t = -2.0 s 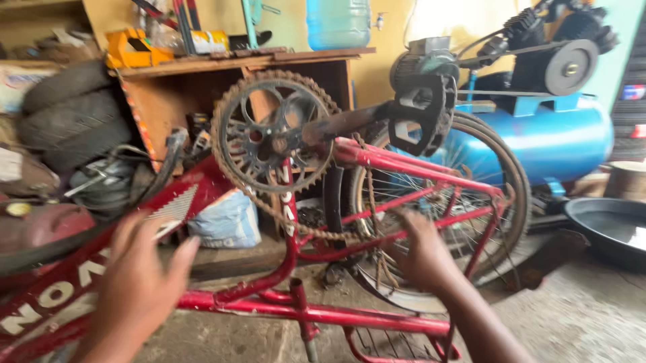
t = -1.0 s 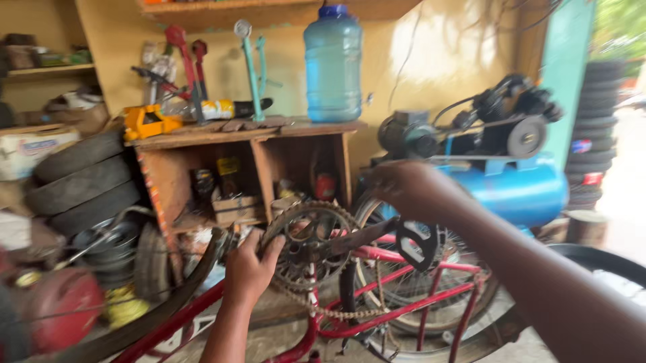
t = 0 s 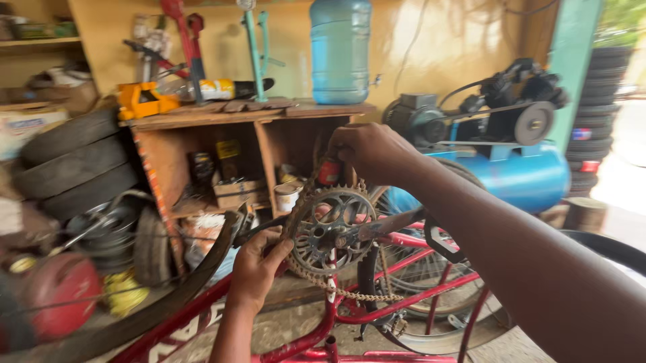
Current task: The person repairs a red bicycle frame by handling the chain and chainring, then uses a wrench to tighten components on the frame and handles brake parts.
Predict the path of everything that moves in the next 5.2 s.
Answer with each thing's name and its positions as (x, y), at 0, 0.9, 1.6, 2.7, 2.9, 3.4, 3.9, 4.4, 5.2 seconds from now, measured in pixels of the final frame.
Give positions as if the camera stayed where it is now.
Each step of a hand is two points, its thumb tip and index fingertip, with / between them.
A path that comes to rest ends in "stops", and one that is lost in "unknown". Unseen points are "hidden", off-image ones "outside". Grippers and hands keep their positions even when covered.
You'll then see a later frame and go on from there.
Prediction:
rusty bicycle chain: (295, 237) (254, 226) (371, 197) (493, 280) (485, 351) stops
chainring with crank and pedals: (331, 234) (331, 234) (331, 234) (331, 234) (331, 234) (339, 227) (346, 229) (349, 230) (282, 198)
left hand: (291, 242)/(290, 241) (267, 250)/(265, 247) (382, 241)/(374, 237) (287, 200)/(280, 201) (265, 222)/(264, 242) (267, 278)/(244, 272) (253, 278)/(190, 242) (194, 274)/(181, 265) (234, 334)/(196, 288)
right hand: (341, 156)/(336, 150) (304, 153)/(298, 150) (437, 135)/(425, 124) (477, 177)/(474, 177) (413, 165)/(407, 152) (416, 217)/(442, 191) (408, 293)/(422, 261) (408, 299)/(422, 268) (116, 310)/(99, 252)

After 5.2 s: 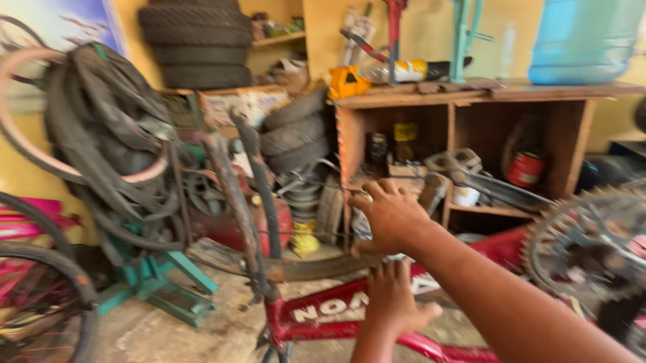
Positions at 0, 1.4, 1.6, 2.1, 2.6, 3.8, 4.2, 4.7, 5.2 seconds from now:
left hand: (435, 307)/(405, 252) (410, 275)/(407, 258) (413, 275)/(409, 258) (414, 279)/(407, 261) (413, 284)/(402, 265) (392, 297)/(372, 270) unknown
right hand: (358, 246)/(351, 197) (306, 180)/(315, 141) (283, 142)/(287, 132) (267, 138)/(268, 133) (296, 131)/(300, 128) outside outside outside outside

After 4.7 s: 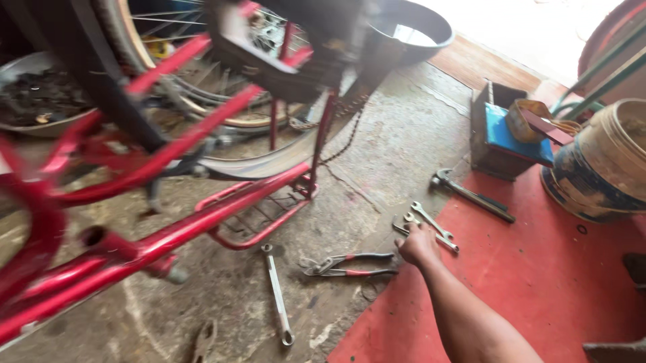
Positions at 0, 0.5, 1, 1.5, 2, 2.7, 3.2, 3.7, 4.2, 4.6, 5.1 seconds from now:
right hand: (392, 238)/(403, 223) (207, 281)/(206, 277) outside outside unknown

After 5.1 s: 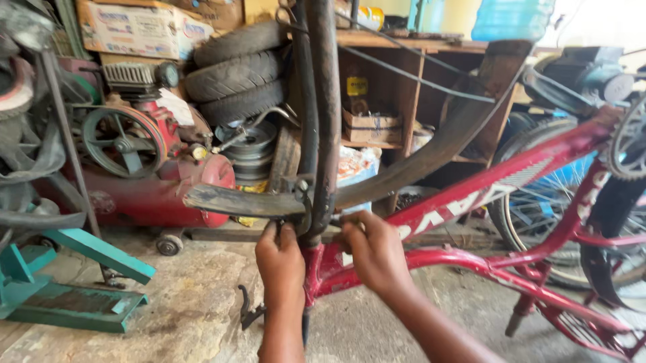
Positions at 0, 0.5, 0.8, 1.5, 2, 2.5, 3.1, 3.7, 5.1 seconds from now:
small steel wrench: (345, 223) (343, 229) (338, 250) (327, 247) (334, 236) (334, 243) (340, 230) (345, 231) (343, 241)
left hand: (288, 224)/(293, 219) (289, 228)/(291, 224) (288, 226)/(293, 221) (283, 233)/(282, 225) (278, 231)/(278, 227) (284, 236)/(274, 230) (310, 212)/(298, 212) (320, 219)/(309, 217) (325, 216)/(309, 223)
right hand: (348, 225)/(342, 223) (349, 232)/(343, 229) (341, 267)/(338, 239) (327, 287)/(337, 241) (340, 246)/(336, 232) (342, 264)/(337, 236) (347, 248)/(344, 229) (356, 250)/(352, 232) (354, 259)/(353, 238)

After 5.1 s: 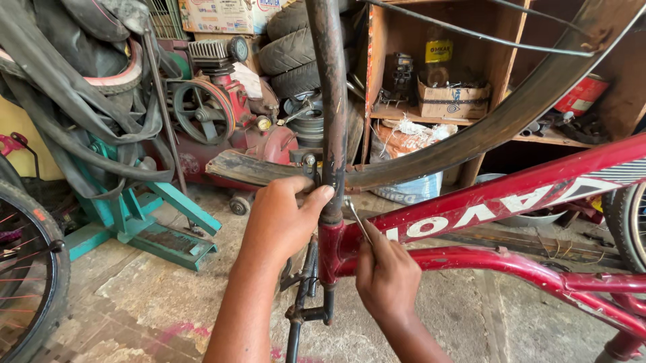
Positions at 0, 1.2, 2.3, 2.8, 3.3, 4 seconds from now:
small steel wrench: (359, 222) (351, 205) (349, 208) (340, 228) (350, 209) (340, 209)
left hand: (330, 190)/(316, 196) (325, 191)/(301, 175) (304, 188)/(303, 187) stops
right hand: (370, 243)/(372, 220) (362, 223)/(357, 215) (358, 223)/(355, 209) (340, 257)/(336, 256) (365, 225)/(359, 216) (346, 247)/(349, 215)

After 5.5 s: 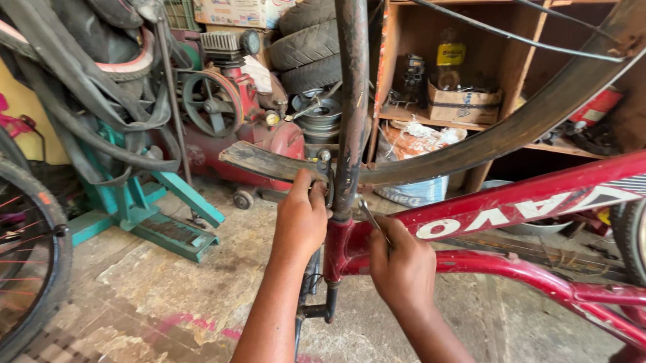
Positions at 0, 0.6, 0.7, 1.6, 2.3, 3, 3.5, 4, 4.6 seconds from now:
small steel wrench: (372, 219) (360, 203) (357, 209) (361, 206) (362, 222) (361, 208) (362, 225) (361, 209) (362, 216)
right hand: (379, 231)/(379, 218) (369, 209)/(368, 202) (361, 222)/(361, 206) (371, 217)/(369, 211) (368, 251)/(362, 241) (369, 227)/(365, 220) (364, 252)/(357, 248) (368, 233)/(360, 226) (370, 244)/(367, 223)

